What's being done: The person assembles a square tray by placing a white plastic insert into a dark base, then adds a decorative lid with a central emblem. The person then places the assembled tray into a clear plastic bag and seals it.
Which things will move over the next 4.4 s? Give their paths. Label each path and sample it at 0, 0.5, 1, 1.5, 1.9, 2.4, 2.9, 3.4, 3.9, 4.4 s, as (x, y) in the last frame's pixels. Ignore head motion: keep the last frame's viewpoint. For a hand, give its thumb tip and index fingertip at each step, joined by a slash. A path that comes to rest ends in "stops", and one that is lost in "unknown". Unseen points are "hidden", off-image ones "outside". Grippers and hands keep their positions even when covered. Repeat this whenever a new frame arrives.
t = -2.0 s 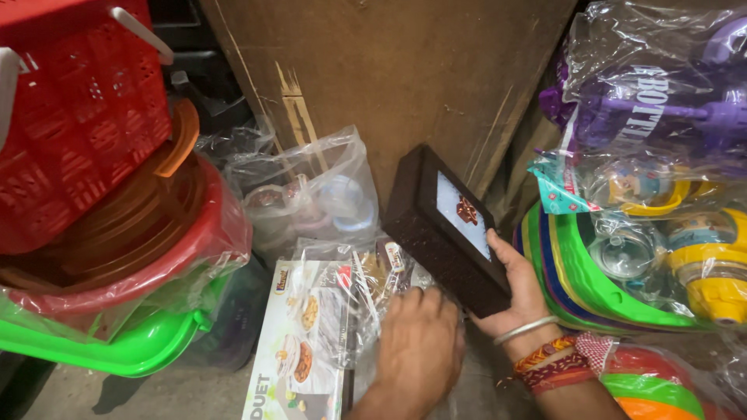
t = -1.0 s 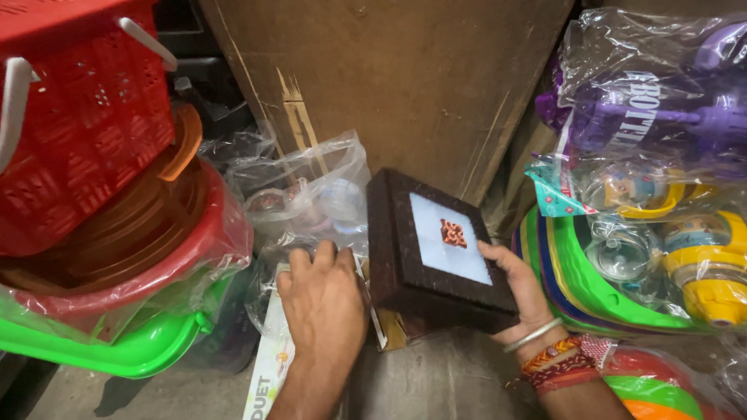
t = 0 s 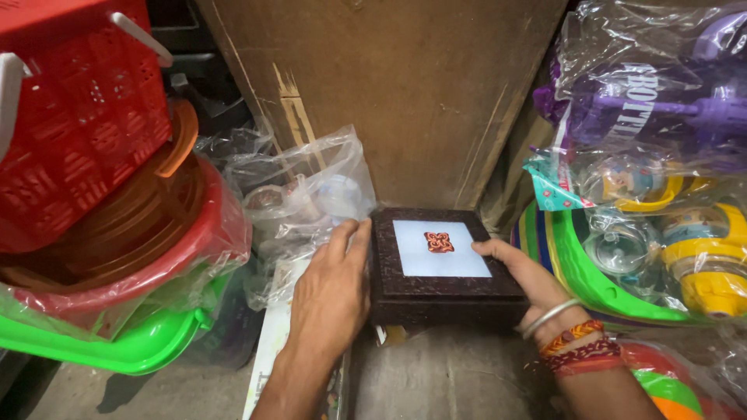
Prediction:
dark brown square tray with emblem lid: (441, 259) (434, 249) (428, 249) (425, 250) (430, 247) (422, 248) (414, 249) (422, 250) (419, 238) (406, 222)
clear plastic bag: (294, 259) (305, 247) (315, 248) (308, 246) (311, 252) (298, 249) (307, 244) (316, 231) (316, 221) (319, 184)
left hand: (357, 276)/(364, 219) (342, 265)/(325, 221) (345, 279)/(322, 270) (358, 274)/(342, 275) (420, 300)/(407, 291) (396, 215)/(369, 214) (387, 182)/(378, 186) (429, 223)/(423, 206) (383, 285)/(403, 302) (367, 246)/(351, 222)
right hand: (477, 246)/(463, 257) (477, 237)/(464, 239) (470, 240)/(456, 238) (468, 246)/(470, 231) (470, 242)/(486, 224) (463, 243)/(480, 217) (455, 248)/(472, 210) (459, 251)/(450, 232) (466, 243)/(450, 232) (441, 251)/(436, 230)

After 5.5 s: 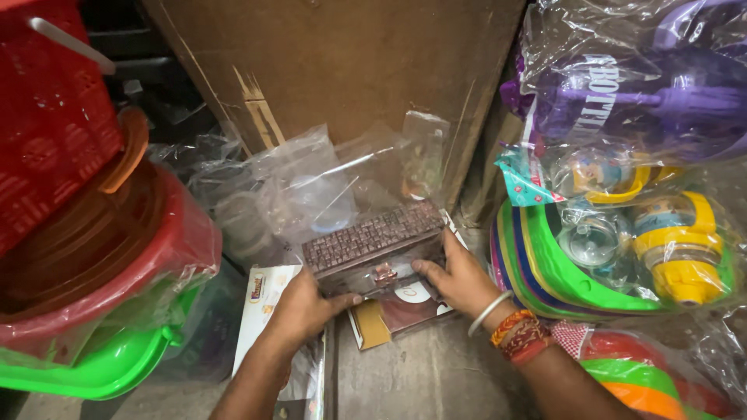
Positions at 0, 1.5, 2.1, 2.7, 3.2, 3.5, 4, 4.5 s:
dark brown square tray with emblem lid: (376, 249) (384, 225) (375, 232) (363, 234) (366, 237) (347, 241) (356, 239) (374, 230)
clear plastic bag: (356, 187) (329, 140) (312, 176) (296, 187) (308, 192) (297, 196) (315, 194) (334, 185)
left hand: (355, 301)/(341, 269) (340, 240)/(338, 228) (366, 265)/(338, 234) (376, 268)/(375, 233) (408, 292)/(413, 261) (400, 274)/(406, 239) (422, 291)/(431, 257) (303, 231)/(282, 228)
right hand: (414, 261)/(426, 220) (429, 257)/(415, 241) (426, 256)/(413, 242) (411, 267)/(404, 249) (422, 263)/(412, 247) (409, 271)/(402, 252) (419, 276)/(419, 252) (425, 256)/(414, 240)

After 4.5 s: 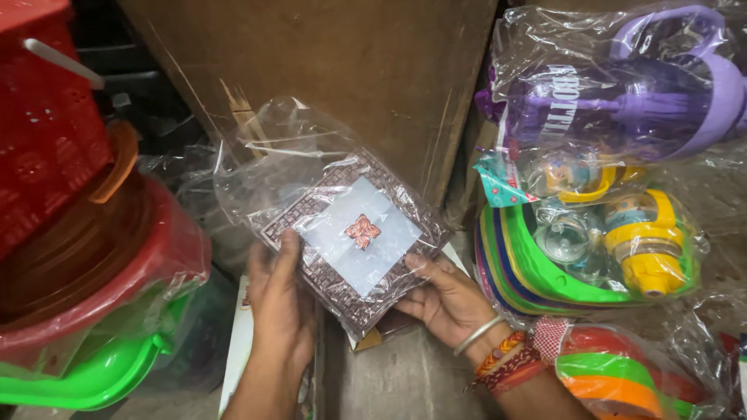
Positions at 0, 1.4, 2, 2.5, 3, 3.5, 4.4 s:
dark brown square tray with emblem lid: (361, 236) (345, 226) (358, 233) (377, 239) (393, 246) (394, 251) (372, 270)
clear plastic bag: (321, 192) (336, 226) (346, 233) (360, 233) (366, 235) (361, 235) (362, 254)
left hand: (291, 239)/(271, 236) (344, 266)/(321, 248) (361, 273)/(340, 247) (292, 254)/(286, 244) (298, 250)/(312, 250) (294, 255)/(273, 244) (292, 265)/(309, 272)
right hand: (411, 260)/(401, 245) (438, 234)/(416, 241) (436, 239)/(422, 246) (457, 232)/(439, 235) (467, 240)/(451, 237) (464, 238)/(450, 234) (442, 234)/(454, 236)

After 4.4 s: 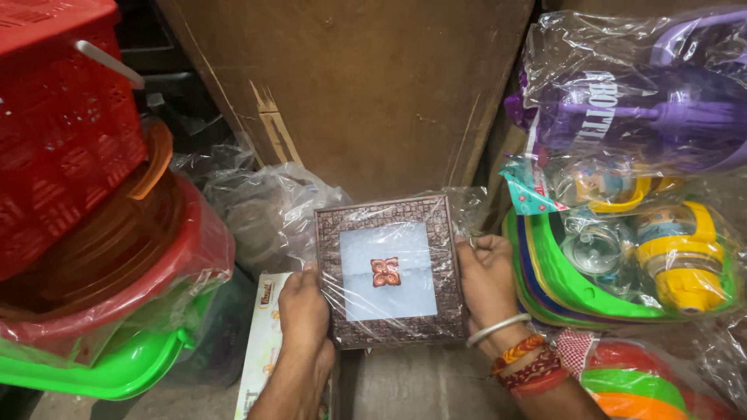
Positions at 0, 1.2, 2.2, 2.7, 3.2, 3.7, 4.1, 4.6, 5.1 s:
dark brown square tray with emblem lid: (389, 273) (397, 273) (378, 283) (377, 286) (352, 250) (382, 278) (388, 262) (406, 240) (407, 240)
clear plastic bag: (379, 257) (385, 256) (378, 279) (378, 280) (365, 240) (386, 274) (391, 259) (404, 243) (406, 242)
dark printed cardboard carton: (388, 334) (388, 334) (388, 334) (388, 334) (388, 334) (388, 334) (388, 334) (388, 334) (410, 321)
left hand: (309, 266)/(325, 273) (355, 249)/(315, 211) (330, 244)/(339, 248) (314, 243)/(333, 240) (279, 229)/(309, 223) (320, 236)/(344, 242) (287, 224)/(316, 239) (337, 297)/(360, 299) (397, 313)/(399, 307)
right hand: (461, 239)/(473, 241) (427, 245)/(462, 210) (422, 257)/(444, 208) (425, 252)/(407, 237) (491, 211)/(434, 219) (452, 242)/(419, 250) (434, 257)/(411, 258) (451, 236)/(427, 234) (453, 237)/(427, 233)

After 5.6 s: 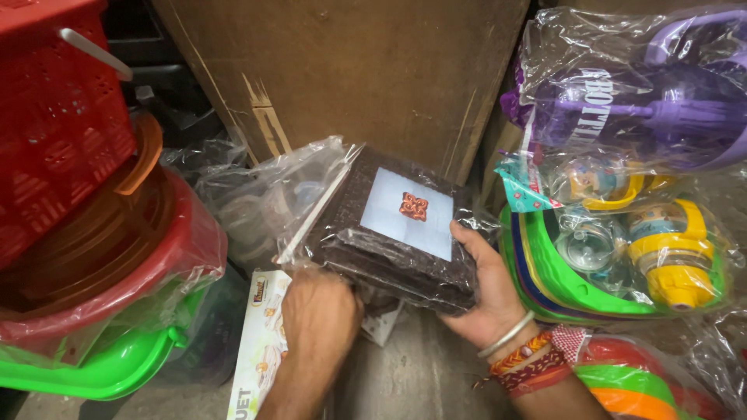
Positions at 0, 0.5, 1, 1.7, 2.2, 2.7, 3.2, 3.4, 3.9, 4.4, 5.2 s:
dark brown square tray with emblem lid: (400, 228) (420, 209) (416, 207) (380, 251) (416, 180) (368, 206) (372, 205) (381, 202) (379, 227) (354, 219) (371, 200)
clear plastic bag: (400, 231) (414, 212) (413, 210) (363, 251) (415, 168) (357, 202) (358, 205) (367, 202) (379, 230) (345, 217) (364, 184)
dark printed cardboard carton: (362, 297) (347, 239) (327, 225) (354, 170) (368, 272) (375, 271) (378, 271) (378, 271) (378, 271) (384, 269) (385, 267)
left hand: (350, 290)/(337, 294) (326, 272)/(338, 258) (327, 261)/(330, 244) (309, 245)/(307, 219) (323, 249)/(326, 220) (326, 255)/(337, 243) (328, 260)/(340, 248) (327, 258)/(336, 240) (331, 257)/(325, 213) (330, 267)/(339, 244) (346, 255)/(328, 236)
right hand: (456, 225)/(422, 224) (477, 215)/(441, 206) (471, 219)/(440, 207) (432, 251)/(408, 250) (472, 228)/(503, 138) (430, 251)/(405, 157) (424, 239)/(383, 153) (444, 234)/(395, 149) (447, 228)/(377, 186) (408, 218)/(341, 182) (440, 228)/(448, 182)

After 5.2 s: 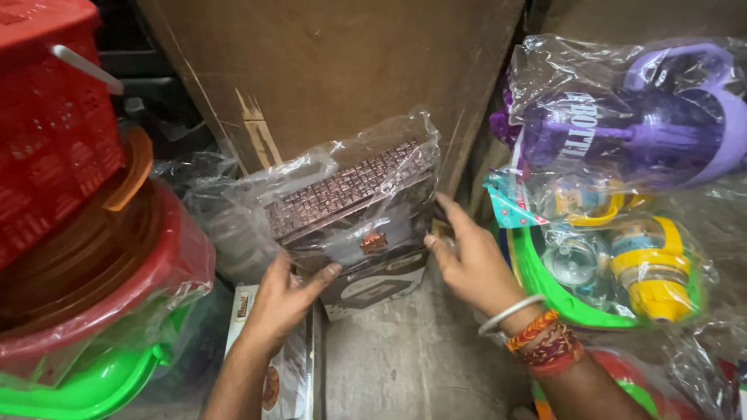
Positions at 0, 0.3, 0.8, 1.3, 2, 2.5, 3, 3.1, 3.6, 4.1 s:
dark brown square tray with emblem lid: (360, 212) (355, 209) (357, 208) (362, 208) (349, 223) (348, 225) (349, 249) (349, 250) (364, 254) (375, 252)
clear plastic bag: (353, 196) (351, 194) (353, 193) (358, 192) (343, 202) (342, 202) (347, 245) (346, 246) (362, 249) (373, 247)
dark printed cardboard carton: (373, 283) (371, 284) (370, 287) (372, 291) (361, 295) (360, 296) (351, 291) (350, 292) (354, 286) (364, 275)
left hand: (334, 267)/(315, 247) (334, 263)/(315, 258) (330, 264)/(318, 246) (335, 265)/(321, 244) (338, 271)/(314, 236) (303, 277)/(308, 239) (301, 264)/(315, 238) (298, 264)/(310, 239) (314, 255)/(312, 241) (319, 252)/(313, 242)
right hand: (429, 241)/(437, 195) (423, 252)/(435, 206) (424, 251)/(431, 215) (423, 254)/(437, 214) (377, 234)/(396, 151) (365, 227)/(330, 184) (348, 271)/(341, 229) (344, 273)/(342, 231) (355, 291)/(352, 250) (362, 313)/(363, 291)

